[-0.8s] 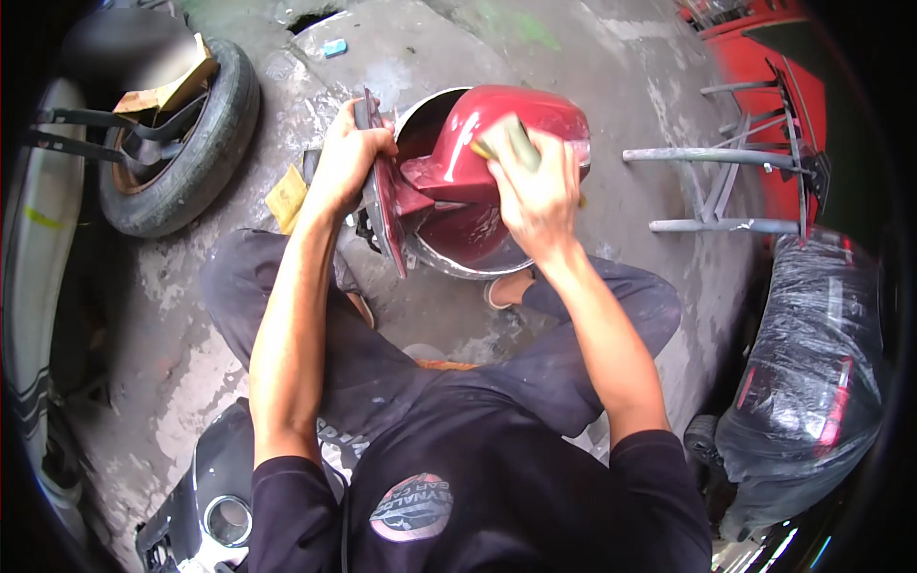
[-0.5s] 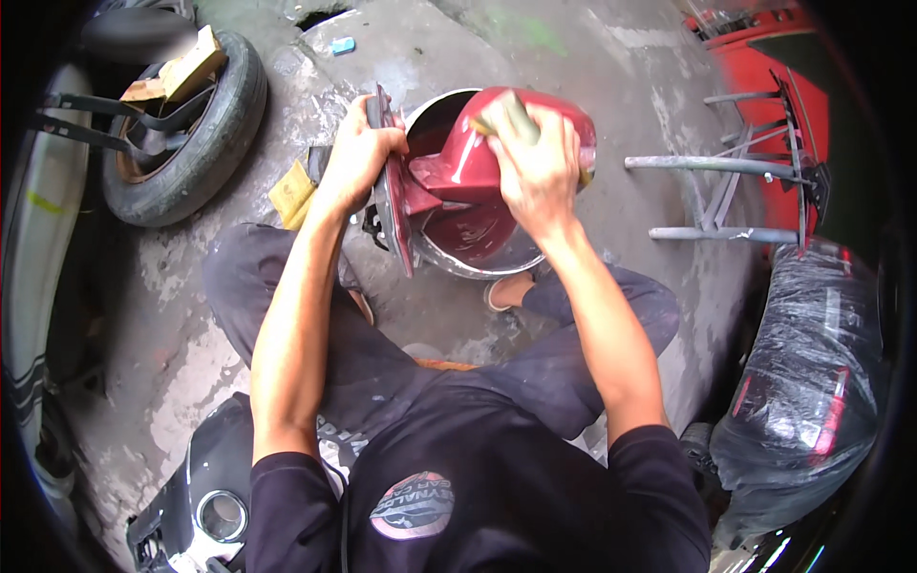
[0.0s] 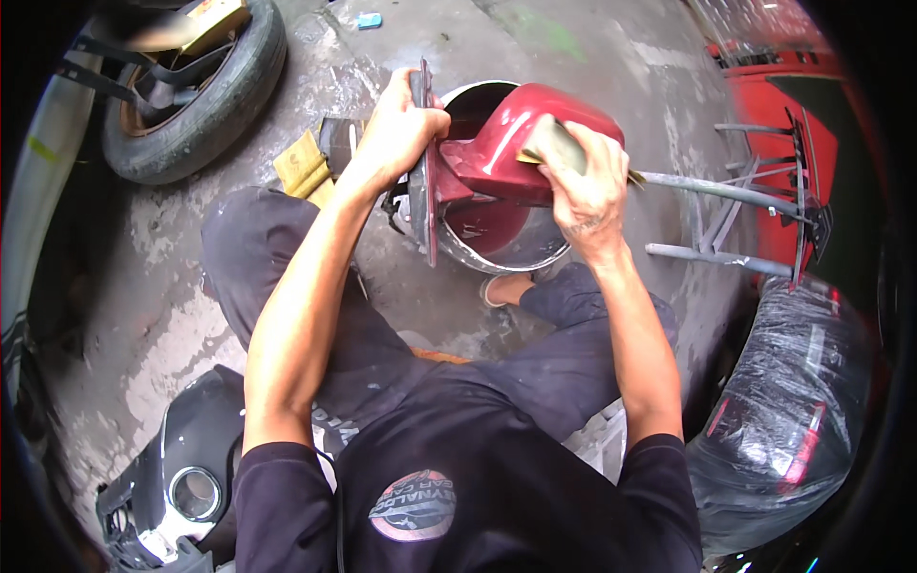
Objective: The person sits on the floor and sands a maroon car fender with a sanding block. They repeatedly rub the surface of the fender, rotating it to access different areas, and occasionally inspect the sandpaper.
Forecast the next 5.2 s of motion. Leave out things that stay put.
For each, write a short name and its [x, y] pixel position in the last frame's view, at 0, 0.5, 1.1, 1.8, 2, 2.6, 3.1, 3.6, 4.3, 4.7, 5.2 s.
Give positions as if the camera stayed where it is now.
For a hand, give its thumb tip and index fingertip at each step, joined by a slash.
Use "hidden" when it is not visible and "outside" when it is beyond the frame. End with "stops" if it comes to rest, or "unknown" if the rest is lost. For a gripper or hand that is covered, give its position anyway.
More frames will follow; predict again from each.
maroon car side mirror housing: [502, 153] [497, 170] [495, 172] [504, 159] [501, 162] [500, 171] [503, 157] [498, 157] [513, 153] [523, 153] [527, 156]
sanding block wrapped in sandpaper: [570, 153] [516, 140] [517, 130] [552, 111] [536, 116] [514, 142] [564, 110] [557, 120] [569, 213] [517, 250] [536, 244]
left hand: [436, 125]/[427, 84] [438, 120]/[429, 89] [441, 122]/[425, 84] [442, 122]/[431, 91] [444, 125]/[435, 92] [439, 121]/[428, 90] [438, 126]/[432, 96] [434, 126]/[426, 87] [438, 145]/[431, 83] [443, 154]/[439, 82] [453, 164]/[447, 89]
right hand: [537, 170]/[529, 144] [524, 154]/[490, 140] [529, 149]/[487, 139] [554, 126]/[524, 112] [542, 138]/[508, 125] [528, 154]/[492, 147] [554, 135]/[524, 115] [556, 142]/[529, 124] [565, 226]/[549, 132] [519, 258]/[503, 165] [536, 261]/[531, 164]

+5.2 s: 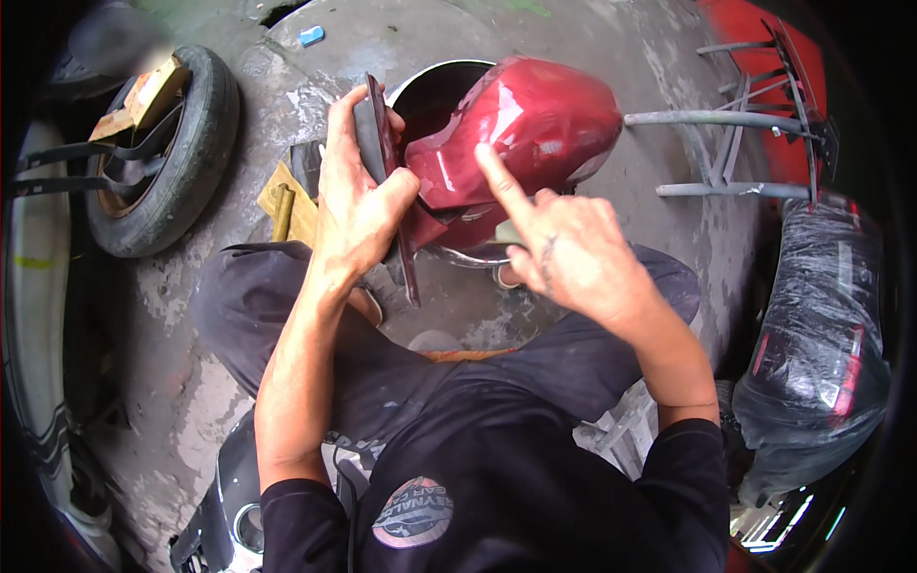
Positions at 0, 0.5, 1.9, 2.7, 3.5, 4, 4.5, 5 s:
maroon car side mirror housing: [484, 140] [486, 145] [460, 128] [453, 127] [478, 155] [482, 146] [463, 132] [448, 118]
sanding block wrapped in sandpaper: [521, 232] [584, 197] [479, 144] [506, 148] [501, 150] [494, 200] [514, 208] [524, 211]
left hand: [404, 173]/[379, 93] [403, 173]/[377, 91] [385, 132]/[368, 103] [423, 126]/[375, 77] [407, 127]/[376, 90] [411, 135]/[380, 93] [376, 113]/[355, 83] [350, 110]/[317, 78]
right hand: [527, 248]/[494, 146] [575, 211]/[579, 128] [487, 165]/[441, 135] [478, 175]/[455, 142] [485, 172]/[487, 114] [508, 179]/[490, 146] [534, 196]/[522, 159] [536, 208]/[539, 163]

